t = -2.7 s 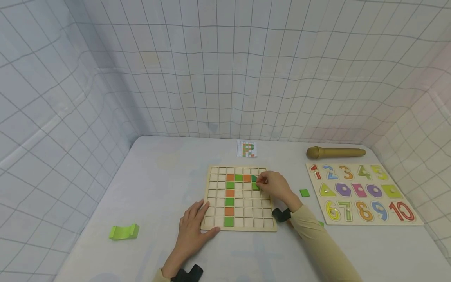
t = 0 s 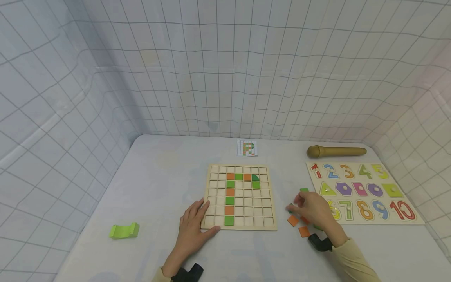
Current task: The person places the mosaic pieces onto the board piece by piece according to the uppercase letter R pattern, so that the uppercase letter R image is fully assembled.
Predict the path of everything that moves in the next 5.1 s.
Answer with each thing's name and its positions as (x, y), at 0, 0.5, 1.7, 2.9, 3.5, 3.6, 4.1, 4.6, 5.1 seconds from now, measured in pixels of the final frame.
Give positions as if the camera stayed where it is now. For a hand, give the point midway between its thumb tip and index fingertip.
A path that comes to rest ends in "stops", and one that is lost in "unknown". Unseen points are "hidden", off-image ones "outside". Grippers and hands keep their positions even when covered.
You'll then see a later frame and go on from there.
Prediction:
dark green quarter-circle tile: (291, 208) (291, 207) (267, 191) (256, 193) stops
right hand: (284, 207) (282, 208) (259, 193) (247, 193) (250, 193) (250, 194) (249, 195) (260, 190) (278, 201)

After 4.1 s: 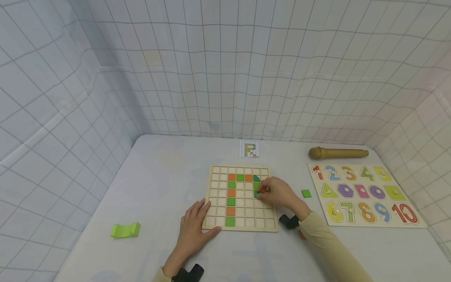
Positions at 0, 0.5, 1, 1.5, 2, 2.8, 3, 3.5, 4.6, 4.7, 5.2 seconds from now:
orange square tile: (294, 222) (294, 222) (294, 222) (294, 222) (294, 222) (294, 222) (294, 222) (290, 220) (257, 190) (254, 190) (249, 193)
right hand: (250, 195) (261, 191) (279, 202) (286, 212) (284, 218) (285, 223) (285, 223) (282, 221) (249, 191) (246, 191) (241, 193)

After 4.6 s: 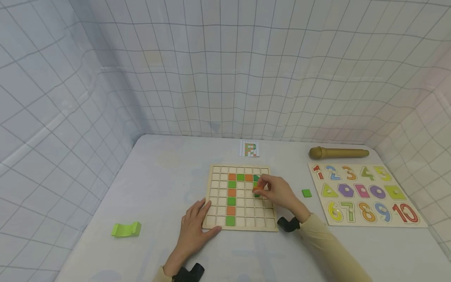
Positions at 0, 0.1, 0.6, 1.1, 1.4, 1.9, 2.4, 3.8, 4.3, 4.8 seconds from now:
orange square tile: (257, 190) (254, 189) (250, 192) stops
right hand: (249, 191) (247, 191) (241, 193) (241, 193) (241, 193) (241, 193) (241, 191) (290, 179) (293, 187) (295, 191)

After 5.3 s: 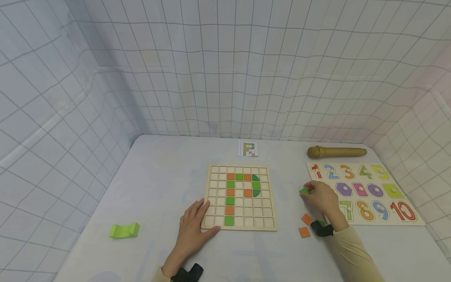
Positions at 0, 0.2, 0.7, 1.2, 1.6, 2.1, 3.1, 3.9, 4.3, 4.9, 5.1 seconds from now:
green square tile: (304, 191) (304, 191) (299, 189) (266, 184) (248, 188) (239, 191) stops
right hand: (295, 192) (295, 192) (290, 189) (260, 186) (241, 188) (233, 190) (233, 191) (236, 192) (254, 186) (285, 193) (291, 198)

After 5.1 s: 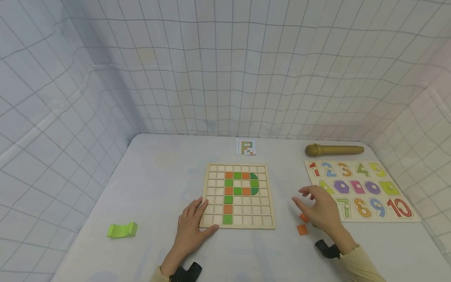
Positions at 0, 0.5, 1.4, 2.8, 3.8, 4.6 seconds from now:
orange square tile: (304, 218) (304, 218) (304, 216) (297, 209) (240, 200) (238, 200)
right hand: (289, 197) (293, 208) (296, 214) (286, 211) (233, 200) (231, 199)

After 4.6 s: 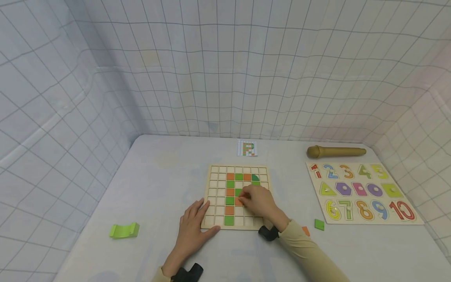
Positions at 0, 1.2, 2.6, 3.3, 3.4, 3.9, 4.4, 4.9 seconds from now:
right hand: (232, 200) (242, 198) (303, 209) (306, 218) (306, 219) stops

